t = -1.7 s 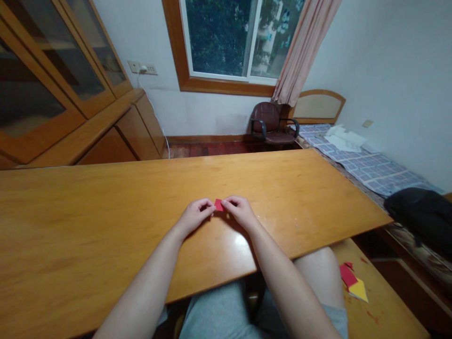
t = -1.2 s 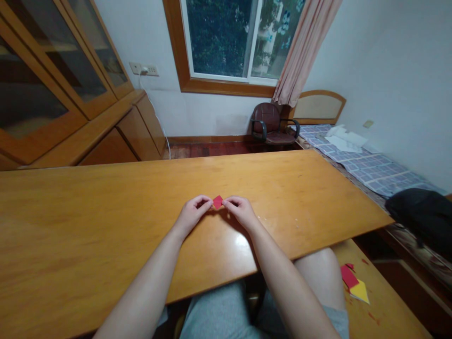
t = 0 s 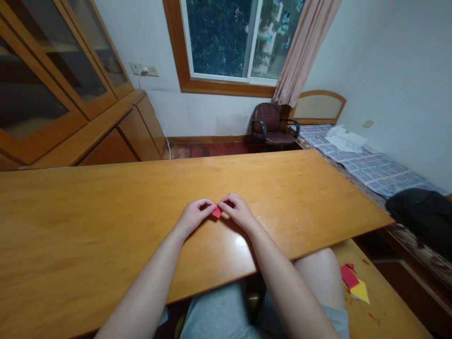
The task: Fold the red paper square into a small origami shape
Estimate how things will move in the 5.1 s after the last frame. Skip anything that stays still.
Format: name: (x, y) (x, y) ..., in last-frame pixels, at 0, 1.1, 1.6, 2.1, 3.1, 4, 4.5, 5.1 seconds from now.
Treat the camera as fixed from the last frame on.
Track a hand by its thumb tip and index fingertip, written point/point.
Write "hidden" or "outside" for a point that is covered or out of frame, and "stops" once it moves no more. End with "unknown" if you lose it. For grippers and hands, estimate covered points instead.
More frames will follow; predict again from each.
small folded red paper: (217, 212) (215, 206) (217, 205) (217, 207) (212, 205) (218, 207) (216, 208) (213, 203)
left hand: (216, 206)/(216, 210) (213, 203)/(212, 206) (215, 205)/(215, 206) (215, 206)/(214, 208) (209, 202)/(209, 205) (217, 206)/(216, 208) (213, 204)/(212, 207) (210, 200)/(209, 202)

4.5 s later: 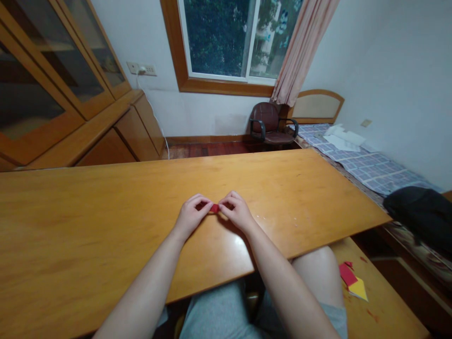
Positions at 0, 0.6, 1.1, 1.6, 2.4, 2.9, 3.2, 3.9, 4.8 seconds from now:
right hand: (220, 206)/(219, 207) (216, 207)/(216, 206) (217, 207)/(218, 209) (218, 207)/(218, 210) (222, 203)/(222, 205) (220, 203)/(220, 207) (223, 201)/(222, 205) (222, 202)/(221, 206) (221, 204)/(219, 198)

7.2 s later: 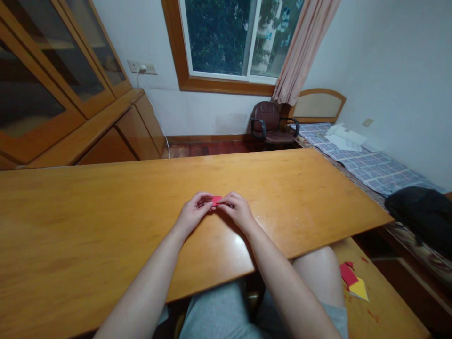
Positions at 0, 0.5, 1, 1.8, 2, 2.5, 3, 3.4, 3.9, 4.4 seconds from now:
left hand: (213, 203)/(211, 198) (215, 205)/(215, 203) (216, 207)/(216, 204) stops

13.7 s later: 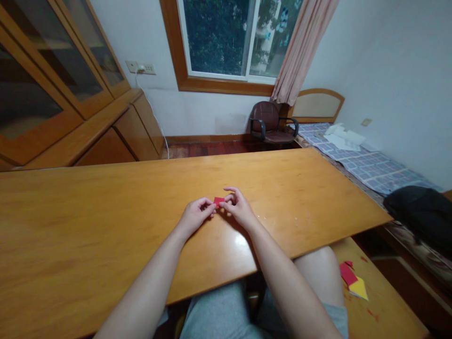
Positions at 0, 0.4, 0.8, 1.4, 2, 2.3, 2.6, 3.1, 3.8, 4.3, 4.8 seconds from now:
left hand: (217, 206)/(215, 210) (216, 206)/(214, 210) (214, 203)/(214, 200) (216, 208)/(218, 205) (217, 208)/(218, 205) (218, 208)/(218, 205) (218, 209)/(218, 204) (213, 206)/(216, 202) (213, 206)/(215, 204) (212, 206)/(215, 203) (215, 207)/(218, 204)

